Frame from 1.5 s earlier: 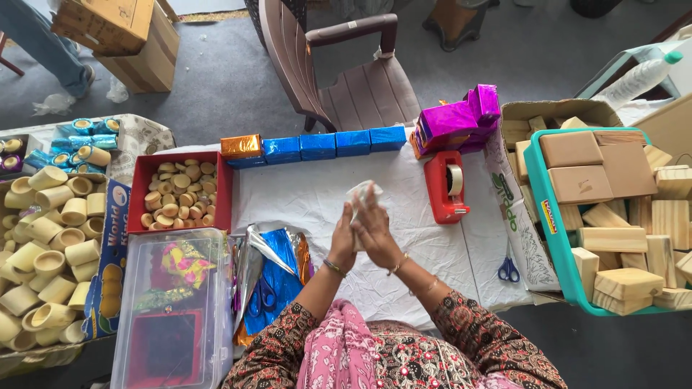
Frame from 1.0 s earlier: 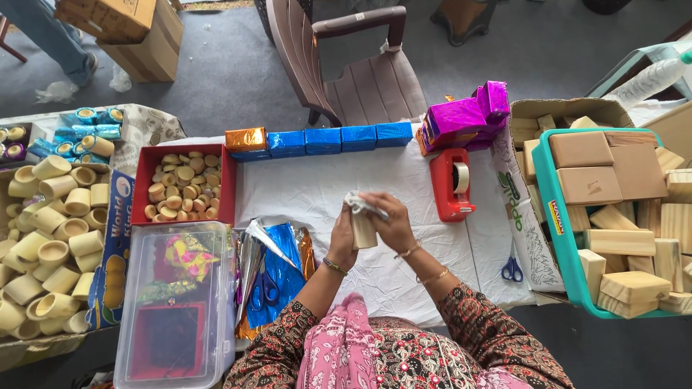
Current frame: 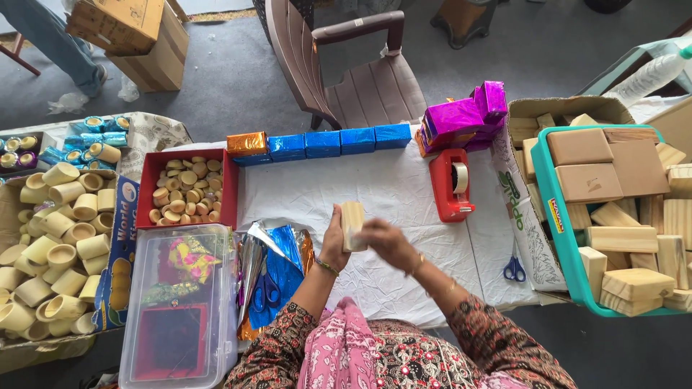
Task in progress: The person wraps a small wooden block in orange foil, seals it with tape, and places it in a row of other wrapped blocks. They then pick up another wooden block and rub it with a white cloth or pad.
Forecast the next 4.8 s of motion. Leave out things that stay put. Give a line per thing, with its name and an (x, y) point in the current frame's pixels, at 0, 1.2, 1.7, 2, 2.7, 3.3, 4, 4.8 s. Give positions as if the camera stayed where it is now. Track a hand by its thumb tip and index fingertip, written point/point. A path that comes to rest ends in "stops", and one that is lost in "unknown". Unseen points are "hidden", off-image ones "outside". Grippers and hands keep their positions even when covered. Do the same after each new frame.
small wooden block: (353, 225) (359, 231) (364, 233) (359, 230) (350, 219) (362, 231) stops
small white cloth: (358, 239) (363, 237) (367, 204) (364, 224) (344, 242) (359, 210) (359, 231) (368, 210)
left hand: (335, 204)/(358, 204) (343, 209)/(365, 209) (346, 211)/(368, 213) (341, 207)/(363, 206) (332, 203)/(355, 199) (344, 208)/(366, 206) (346, 207)/(366, 207) (351, 211)/(359, 196)
right hand: (364, 239)/(355, 230) (367, 241)/(361, 234) (367, 216)/(361, 210) (366, 235)/(358, 228) (358, 246)/(350, 241) (367, 222)/(360, 214) (370, 237)/(363, 227) (373, 226)/(366, 219)

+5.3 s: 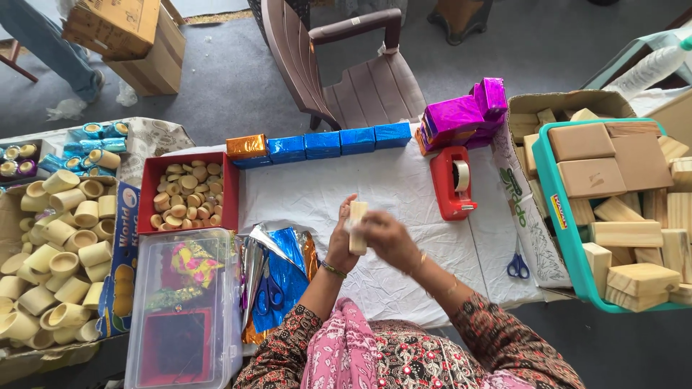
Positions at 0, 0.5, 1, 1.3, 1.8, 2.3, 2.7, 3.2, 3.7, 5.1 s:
small wooden block: (358, 227) (356, 228) (366, 235) (357, 226) (364, 230) (358, 225) (354, 220) (349, 221) (353, 213) (361, 225)
small white cloth: (355, 228) (353, 242) (366, 208) (355, 220) (364, 202) (356, 229) (350, 240) (363, 232) (360, 223) (370, 225)
left hand: (345, 207)/(356, 195) (346, 209)/(356, 196) (352, 212)/(366, 207) (347, 205)/(354, 198) (353, 209)/(364, 203) (346, 204)/(357, 200) (343, 203)/(355, 199) (339, 208)/(341, 202) (339, 200)/(356, 198) (338, 208)/(364, 201)
right hand: (366, 233)/(356, 226) (364, 245)/(355, 241) (369, 220)/(362, 210) (362, 231)/(355, 221) (369, 214)/(362, 205) (367, 237)/(360, 229) (361, 242)/(355, 234) (360, 241)/(357, 227) (363, 228)/(365, 213) (364, 234)/(361, 226)

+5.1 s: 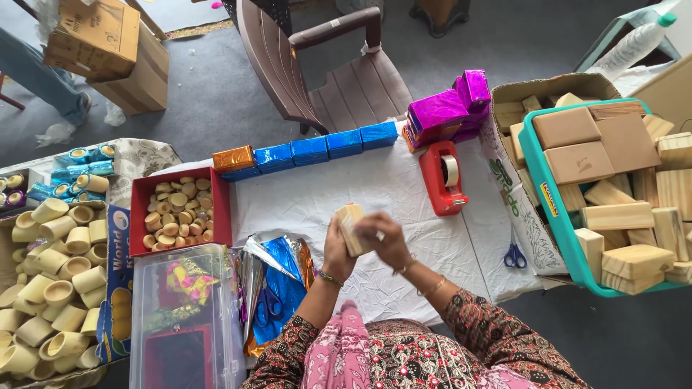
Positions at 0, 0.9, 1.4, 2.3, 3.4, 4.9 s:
small white cloth: (362, 229) (357, 211) (349, 224) (352, 221) (352, 236) (361, 207)
left hand: (330, 215)/(355, 204) (343, 217)/(362, 222) (337, 215)/(359, 217) (341, 219)/(361, 221) (342, 216)/(360, 215) (350, 222)/(369, 225)
right hand: (357, 238)/(354, 231) (359, 221)/(353, 216) (353, 229)/(347, 225) (354, 228)/(347, 223) (356, 243)/(351, 238) (359, 217)/(351, 212)

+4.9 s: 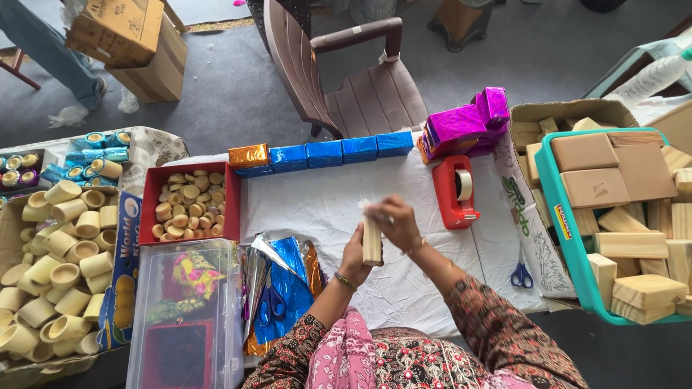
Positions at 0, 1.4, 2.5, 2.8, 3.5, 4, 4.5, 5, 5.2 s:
small wooden block: (372, 239) (366, 239) (363, 235) (362, 232) (363, 236) (355, 224) (358, 233) (361, 233) (351, 227)
small white cloth: (371, 210) (367, 215) (363, 206) (362, 206) (363, 213) (354, 245) (357, 228) (372, 195) (379, 222)
left hand: (357, 224)/(376, 229) (351, 223)/(370, 227) (348, 219)/(364, 218) (347, 217)/(366, 218) (348, 220)/(368, 221) (340, 214)/(358, 210) (344, 219)/(362, 219) (348, 218)/(360, 213) (338, 216)/(353, 209)
right hand: (368, 220)/(361, 214) (365, 224)/(360, 219) (364, 219)/(361, 212) (361, 220)/(356, 212) (360, 226)/(356, 217) (360, 242)/(356, 235) (360, 233)/(355, 228) (374, 200)/(373, 192) (374, 224)/(373, 215)

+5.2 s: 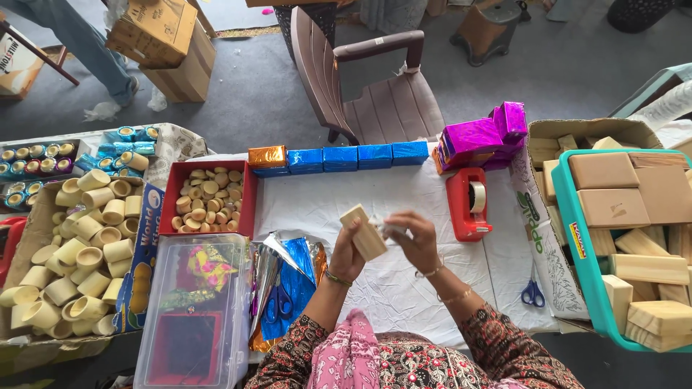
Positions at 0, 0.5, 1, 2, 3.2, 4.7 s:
small white cloth: (391, 229) (358, 254) (374, 228) (372, 230) (358, 259) (362, 254)
right hand: (386, 231)/(385, 222) (363, 263)/(355, 257) (375, 231)/(373, 223) (371, 240)/(361, 227) (364, 266)/(353, 261) (363, 256)/(356, 250)

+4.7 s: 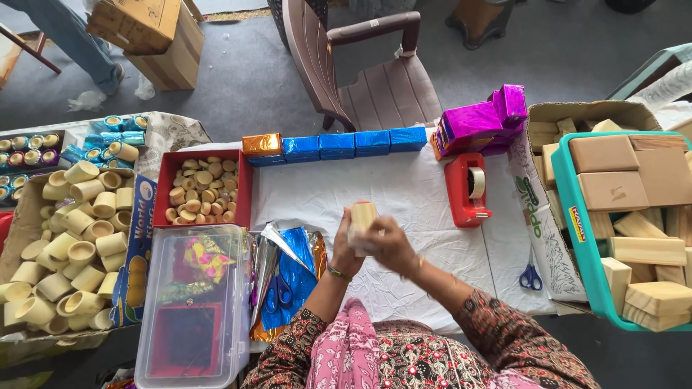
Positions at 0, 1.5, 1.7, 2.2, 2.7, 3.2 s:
small wooden block: (363, 225) (360, 219) (368, 226) (360, 223) (361, 216) (367, 211)
small white cloth: (360, 241) (359, 245) (368, 196) (367, 233) (377, 217) (365, 238)
right hand: (361, 243)/(353, 237) (363, 253)/(354, 248) (372, 206)/(365, 194) (368, 235)/(361, 227) (376, 219)/(372, 208) (370, 248)/(361, 240)

